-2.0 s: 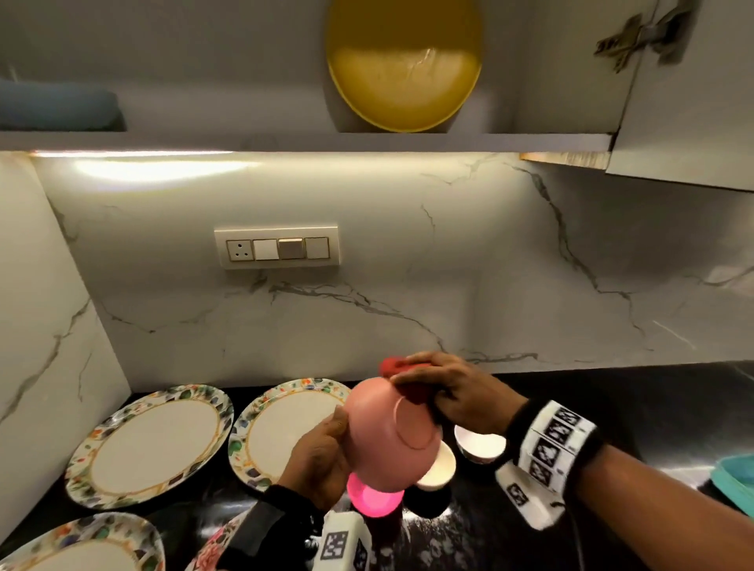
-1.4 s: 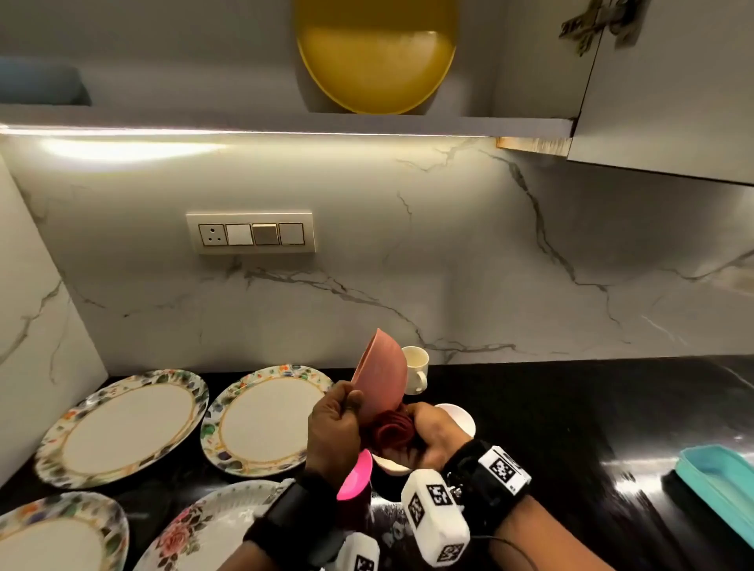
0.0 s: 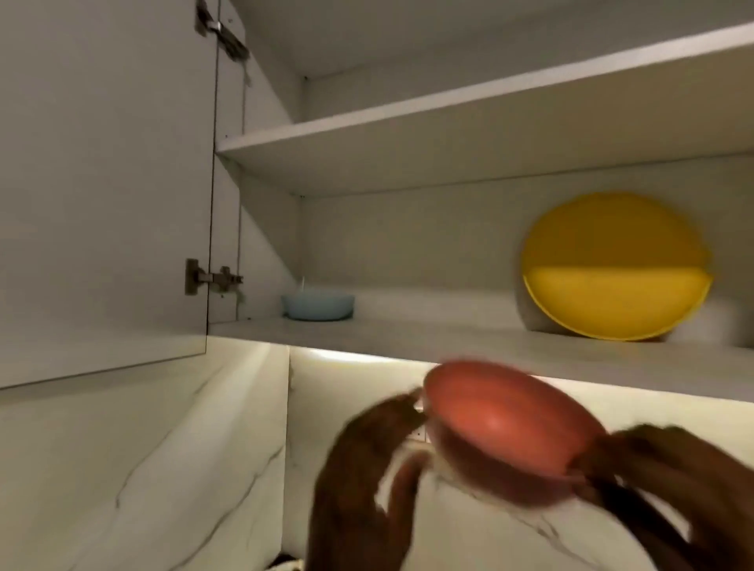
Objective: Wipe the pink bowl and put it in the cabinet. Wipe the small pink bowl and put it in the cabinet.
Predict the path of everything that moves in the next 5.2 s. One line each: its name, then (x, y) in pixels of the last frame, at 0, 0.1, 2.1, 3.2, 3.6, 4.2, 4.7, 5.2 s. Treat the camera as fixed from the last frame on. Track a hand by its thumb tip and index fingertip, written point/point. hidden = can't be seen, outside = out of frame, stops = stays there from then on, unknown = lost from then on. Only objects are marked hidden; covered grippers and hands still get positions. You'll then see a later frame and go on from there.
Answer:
salmon pink bowl: (460, 346) (444, 314) (383, 313) stops

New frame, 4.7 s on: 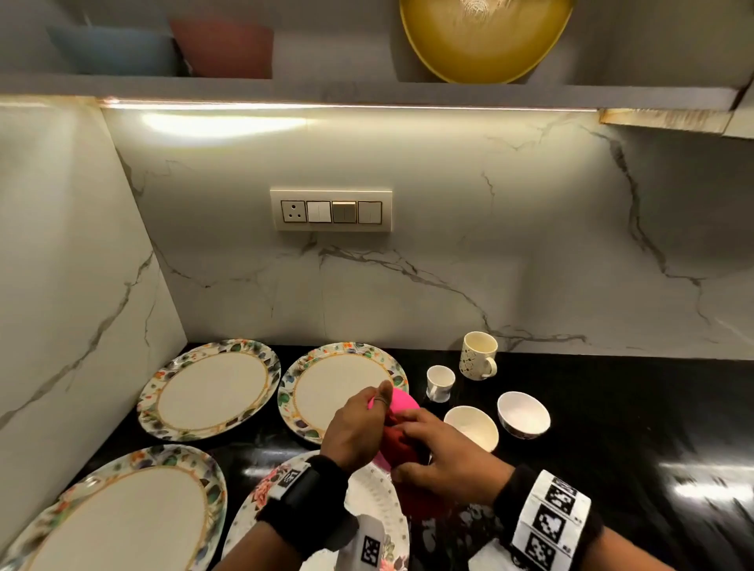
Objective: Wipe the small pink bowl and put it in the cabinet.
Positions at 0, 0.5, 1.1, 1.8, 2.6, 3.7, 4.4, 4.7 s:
small hot pink bowl: (395, 418) (396, 414) (414, 414) (384, 423) (409, 394) (457, 355) outside (11, 3)
red cloth: (408, 465) (439, 446) (459, 404) (407, 436) (432, 419) hidden hidden hidden
left hand: (388, 376)/(396, 402) (363, 371)/(389, 402) (394, 397)/(405, 399) (371, 413)/(382, 418) (387, 396)/(399, 396) (446, 404)/(433, 391) (83, 48)/(65, 11) (29, 101)/(17, 66)
right hand: (392, 473)/(381, 437) (414, 438)/(403, 417) (459, 408)/(448, 374) (427, 464)/(412, 463) (436, 415)/(417, 387) (504, 357)/(482, 344) outside outside

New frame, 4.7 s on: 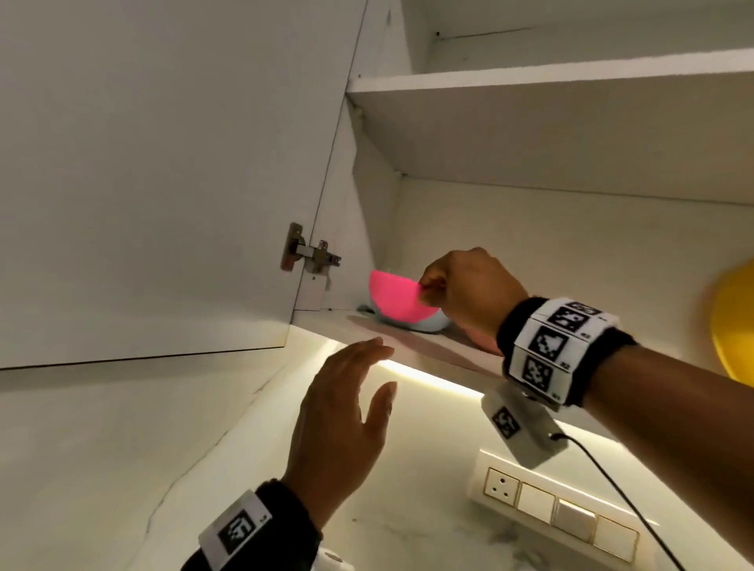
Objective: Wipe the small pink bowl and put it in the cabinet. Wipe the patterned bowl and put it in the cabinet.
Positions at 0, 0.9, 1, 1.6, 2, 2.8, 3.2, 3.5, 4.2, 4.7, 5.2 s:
small hot pink bowl: (402, 297) (376, 308) stops
left hand: (393, 384)/(395, 350) (389, 435)/(388, 397) (418, 466)/(417, 426) outside outside outside outside outside outside outside outside
right hand: (426, 292)/(417, 291) (389, 301)/(395, 277) (406, 305)/(412, 281) unknown

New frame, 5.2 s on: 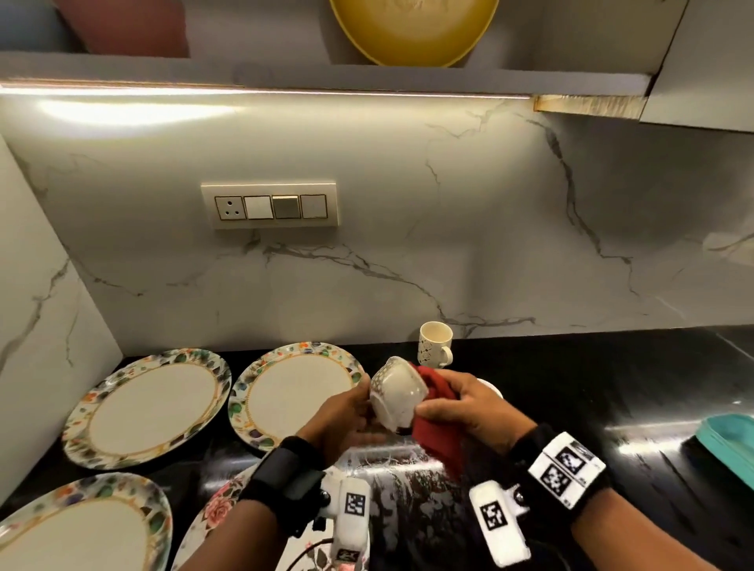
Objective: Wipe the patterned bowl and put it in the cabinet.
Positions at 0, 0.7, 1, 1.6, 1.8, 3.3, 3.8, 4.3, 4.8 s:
black-and-white patterned bowl: (397, 394) (403, 419) (378, 413) (398, 410) (398, 396) hidden outside outside outside
red cloth: (438, 421) (430, 414) (382, 386) (412, 361) (403, 356) hidden hidden hidden hidden
left hand: (365, 372)/(393, 393) (382, 401)/(397, 404) (370, 402)/(382, 397) (367, 391)/(380, 391) (377, 376)/(392, 376) unknown
right hand: (416, 410)/(407, 382) (430, 405)/(412, 393) (407, 405)/(376, 383) (434, 384)/(402, 363) (430, 376)/(395, 348) unknown

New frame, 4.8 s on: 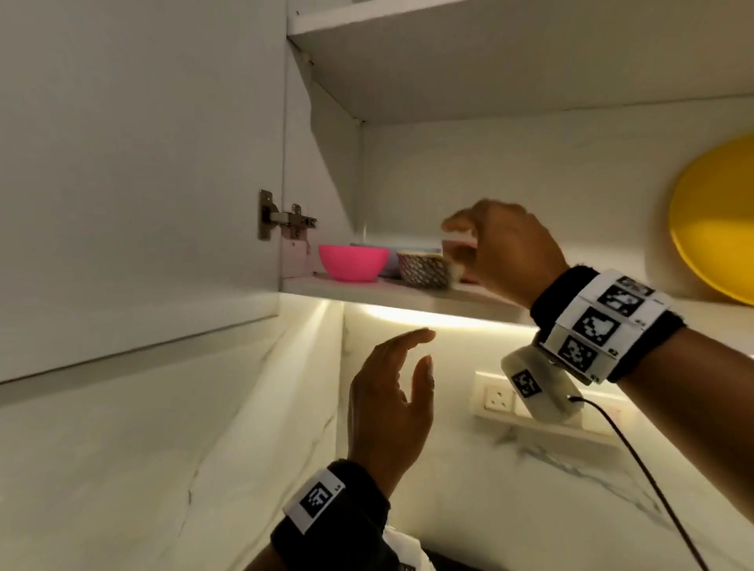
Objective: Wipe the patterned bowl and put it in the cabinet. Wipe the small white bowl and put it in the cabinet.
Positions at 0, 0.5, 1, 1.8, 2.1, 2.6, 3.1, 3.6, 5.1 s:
left hand: (430, 358)/(433, 332) outside outside outside outside outside outside outside outside
right hand: (445, 245)/(439, 224) outside outside outside outside outside outside outside outside

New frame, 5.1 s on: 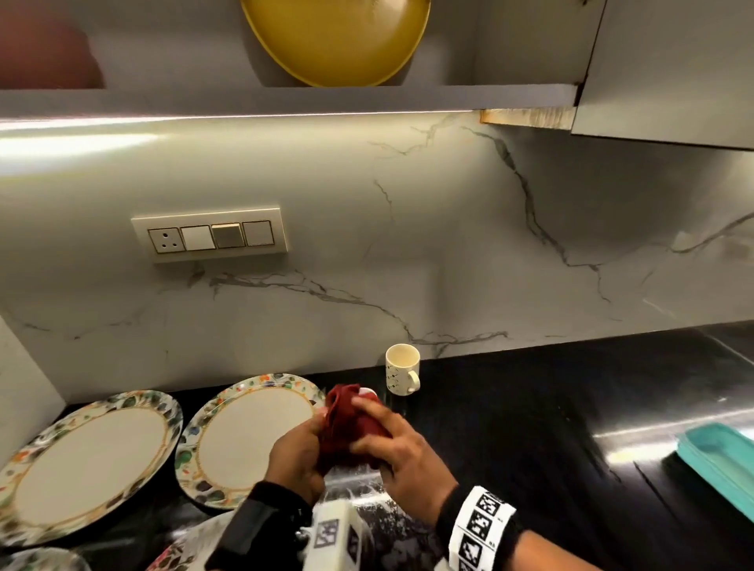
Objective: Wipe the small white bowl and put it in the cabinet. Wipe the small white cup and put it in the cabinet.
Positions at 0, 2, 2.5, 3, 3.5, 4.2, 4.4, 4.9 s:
small white cup: (368, 393) (368, 393) (368, 393) (368, 393) (368, 393) (368, 393) (366, 411) (374, 424)
red cloth: (349, 424) hidden hidden hidden (398, 494) (460, 460) (457, 441) (414, 426)

